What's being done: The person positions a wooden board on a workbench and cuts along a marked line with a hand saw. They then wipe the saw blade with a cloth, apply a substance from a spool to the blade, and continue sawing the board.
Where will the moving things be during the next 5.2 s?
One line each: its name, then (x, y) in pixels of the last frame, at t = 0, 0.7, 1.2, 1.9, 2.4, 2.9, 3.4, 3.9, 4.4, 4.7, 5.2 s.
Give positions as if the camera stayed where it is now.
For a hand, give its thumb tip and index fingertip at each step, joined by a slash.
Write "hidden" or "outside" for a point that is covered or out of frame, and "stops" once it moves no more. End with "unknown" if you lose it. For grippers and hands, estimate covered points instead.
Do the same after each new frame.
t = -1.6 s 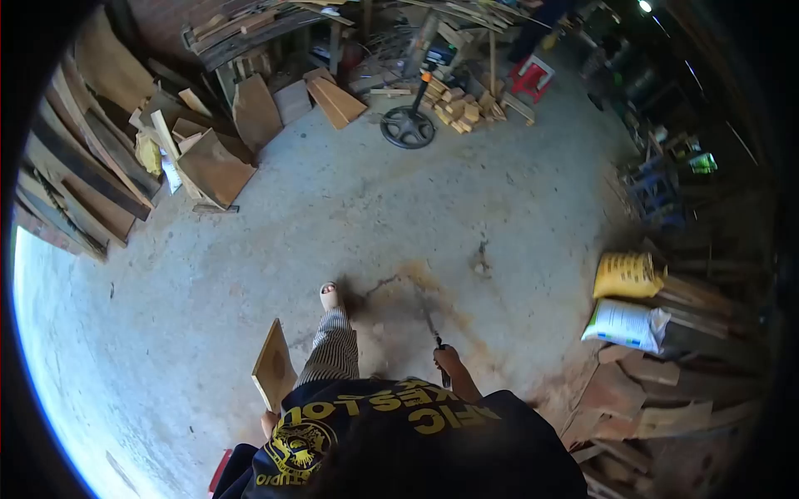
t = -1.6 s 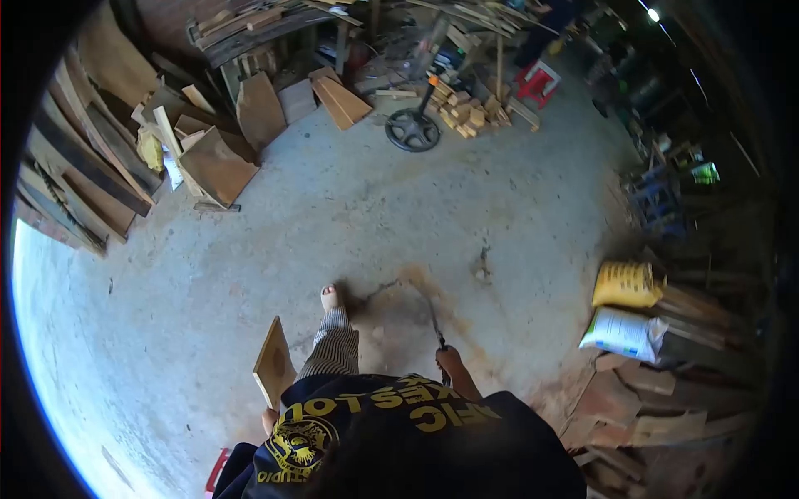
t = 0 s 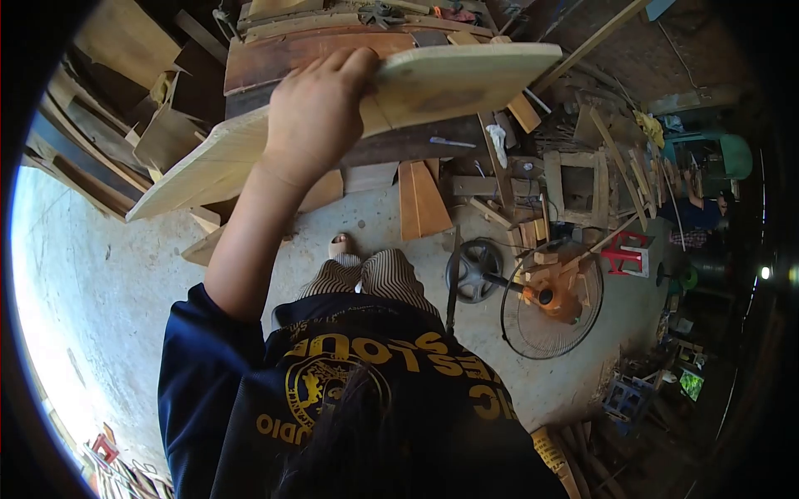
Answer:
pale wooden board: (318, 121) (361, 63) (369, 42) (333, 48) (333, 54) (330, 56) (331, 55) (332, 54) stops
black-handled folding saw: hidden (441, 217) (471, 240) (541, 222) (443, 59) (441, 63) (447, 75) (463, 54) (455, 46) (444, 43) (413, 60)
left hand: (360, 82)/(365, 63) (422, 55)/(430, 46) (396, 38)/(387, 28) (395, 38)/(393, 26) (392, 44)/(394, 32) (392, 40)/(395, 27) (393, 41)/(394, 28) (393, 41)/(396, 29) (390, 31)/(393, 21) (385, 26)/(391, 17) (383, 28)/(385, 16)

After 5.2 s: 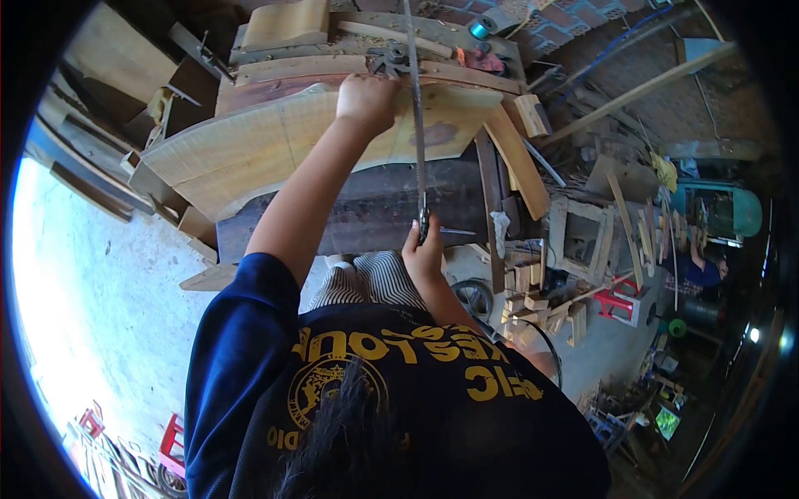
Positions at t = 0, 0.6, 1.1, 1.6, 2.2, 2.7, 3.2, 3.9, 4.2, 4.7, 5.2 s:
pale wooden board: (318, 133) (318, 138) (326, 157) (330, 174) (335, 183) (338, 181) (338, 181) (368, 175) (371, 164) (360, 171) (343, 186)
black-handled folding saw: (419, 150) (605, 159) (483, 239) (461, 224) (472, 210) (453, 214) (514, 201) (500, 143) (503, 146) (507, 153) (507, 153)
thin saw blade with white cloth-wrapped handle: (496, 200) (496, 200) (496, 200) (496, 200) (496, 200) (496, 200) (496, 200) (496, 200) (496, 200) (488, 197) (524, 194)
left hand: (387, 107)/(392, 88) (387, 117)/(394, 96) (407, 129)/(402, 116) (421, 147)/(412, 136) (427, 157)/(414, 149) (426, 149)/(412, 144) (425, 152)/(412, 145) (424, 159)/(416, 155) (420, 145)/(413, 138) (423, 151)/(412, 146) (421, 164)/(413, 155)
right hand: (415, 223)/(425, 208) (548, 182)/(567, 175) (467, 310)/(477, 300) (450, 287)/(451, 285) (440, 278)/(436, 276) (446, 283)/(445, 281) (490, 258)/(493, 263) (512, 194)/(524, 184) (518, 202)/(533, 196) (488, 231)/(499, 222) (500, 248)/(506, 242)

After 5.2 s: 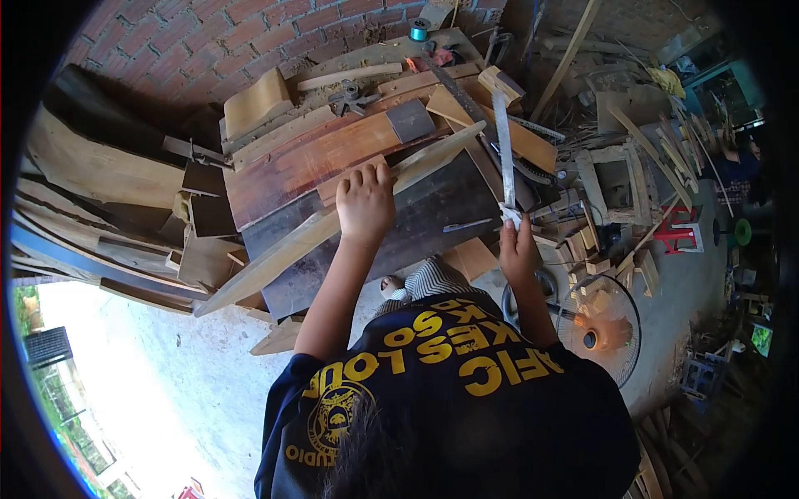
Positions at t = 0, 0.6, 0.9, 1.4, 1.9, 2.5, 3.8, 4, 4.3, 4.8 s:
pale wooden board: (332, 222) (325, 228) (324, 227) (338, 239) (316, 211) (319, 210) (316, 196) (315, 195) (317, 195) (324, 213)
thin saw blade with white cloth-wrapped handle: (506, 162) (425, 204) (420, 200) (408, 184) (430, 210) (380, 131) (422, 197) (426, 189) (407, 173) (374, 131)
left hand: (390, 178)/(379, 173) (387, 180)/(378, 174) (383, 185)/(381, 169) (397, 205)/(395, 193) (375, 174)/(380, 156) (380, 174)/(380, 155) (372, 160)/(372, 143) (372, 157)/(370, 137) (378, 163)/(374, 145) (384, 178)/(383, 164)
right hand: (502, 224)/(508, 216) (447, 254)/(452, 239) (447, 249)/(451, 231) (434, 236)/(437, 223) (456, 257)/(458, 247) (407, 188)/(410, 176) (449, 250)/(453, 241) (456, 234)/(460, 227) (437, 221)/(439, 211) (406, 186)/(408, 172)

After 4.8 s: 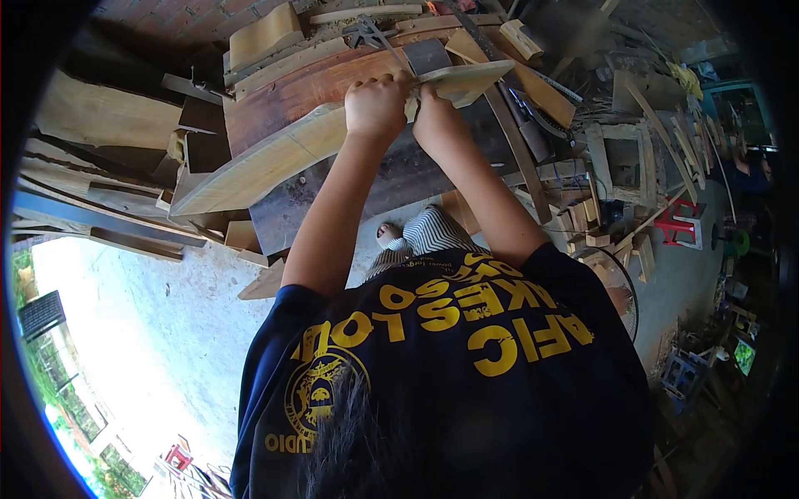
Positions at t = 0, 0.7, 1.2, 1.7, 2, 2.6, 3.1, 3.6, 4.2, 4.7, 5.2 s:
pale wooden board: (331, 131) (325, 123) (332, 123) (326, 114) (324, 108) (334, 121) (330, 116) (324, 116) (320, 112) (318, 106) (324, 112)
thin saw blade with white cloth-wrapped handle: (393, 54) (444, 121) (408, 59) (444, 117) (449, 114) (416, 76) (448, 138) (443, 91) (428, 86) (430, 100) (425, 92)
left hand: (400, 99)/(400, 85) (400, 90)/(399, 72) (397, 93)/(399, 77) (393, 80)/(394, 65) (394, 77)/(392, 60) (406, 91)/(402, 77) (397, 84)/(394, 70) (391, 83)/(389, 67) (390, 78)/(386, 62) (388, 75)/(388, 57) (393, 83)/(394, 60)
right hand: (423, 110)/(426, 98) (464, 168)/(468, 161) (434, 116)/(434, 105) (471, 180)/(474, 173) (479, 172)/(481, 165) (443, 129)/(445, 122) (480, 192)/(479, 185) (465, 153)/(470, 150) (452, 146)/(457, 138) (451, 147)/(454, 141) (439, 127)/(441, 116)

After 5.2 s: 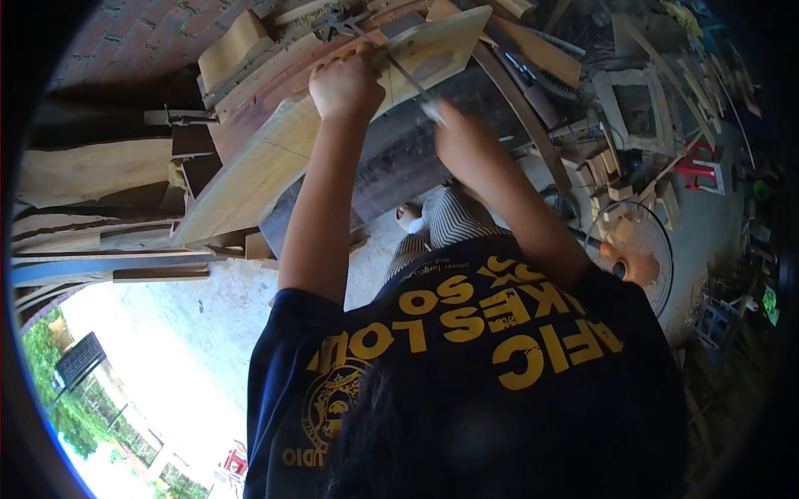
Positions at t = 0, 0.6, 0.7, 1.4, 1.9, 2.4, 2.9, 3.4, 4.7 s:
thin saw blade with white cloth-wrapped handle: (409, 81) (388, 60) (422, 102) (388, 62) (408, 110) (416, 94) (424, 103) (413, 82) (388, 58)
left hand: (373, 77)/(368, 51) (371, 77)/(364, 58) (369, 74)/(363, 55) (364, 64)/(357, 50) (358, 61)/(350, 46) (362, 65)/(354, 48) (367, 69)/(359, 53) (378, 74)/(366, 60) (374, 73)/(366, 55)
right hand: (433, 118)/(433, 105) (419, 105)/(413, 90) (453, 148)/(446, 134) (414, 100)/(411, 89) (434, 152)/(432, 146) (445, 132)/(446, 125) (454, 146)/(454, 141) (438, 118)/(437, 110) (419, 102)/(421, 97)

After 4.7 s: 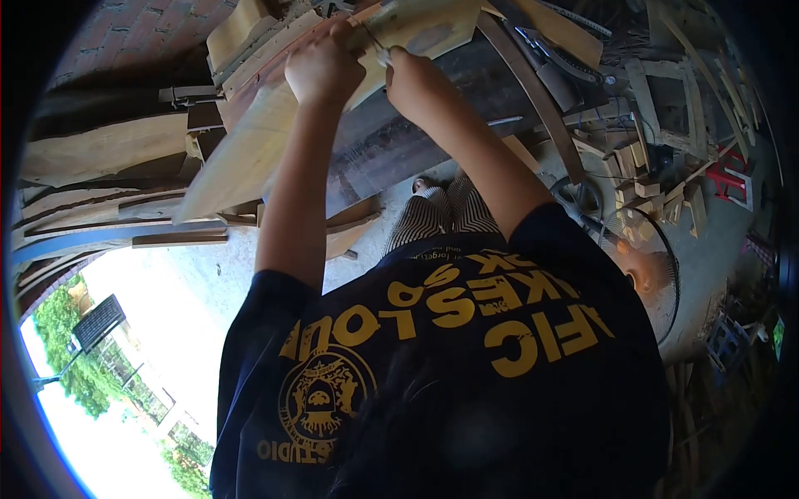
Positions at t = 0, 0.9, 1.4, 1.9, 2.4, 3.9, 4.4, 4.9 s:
pale wooden board: (287, 115) (284, 114) (283, 108) (283, 102) (284, 109) (291, 112) (296, 105) (293, 97)
thin saw blade with white cloth-wrapped handle: (368, 35) (378, 45) (396, 68) (404, 68) (376, 40) (400, 66) (417, 72) (401, 52)
right hand: (402, 79)/(406, 74) (405, 83)/(413, 87) (421, 104)/(424, 102) (432, 108)/(435, 106) (402, 78)/(408, 80) (428, 109)/(429, 108) (442, 110)/(444, 111) (430, 96)/(433, 96)

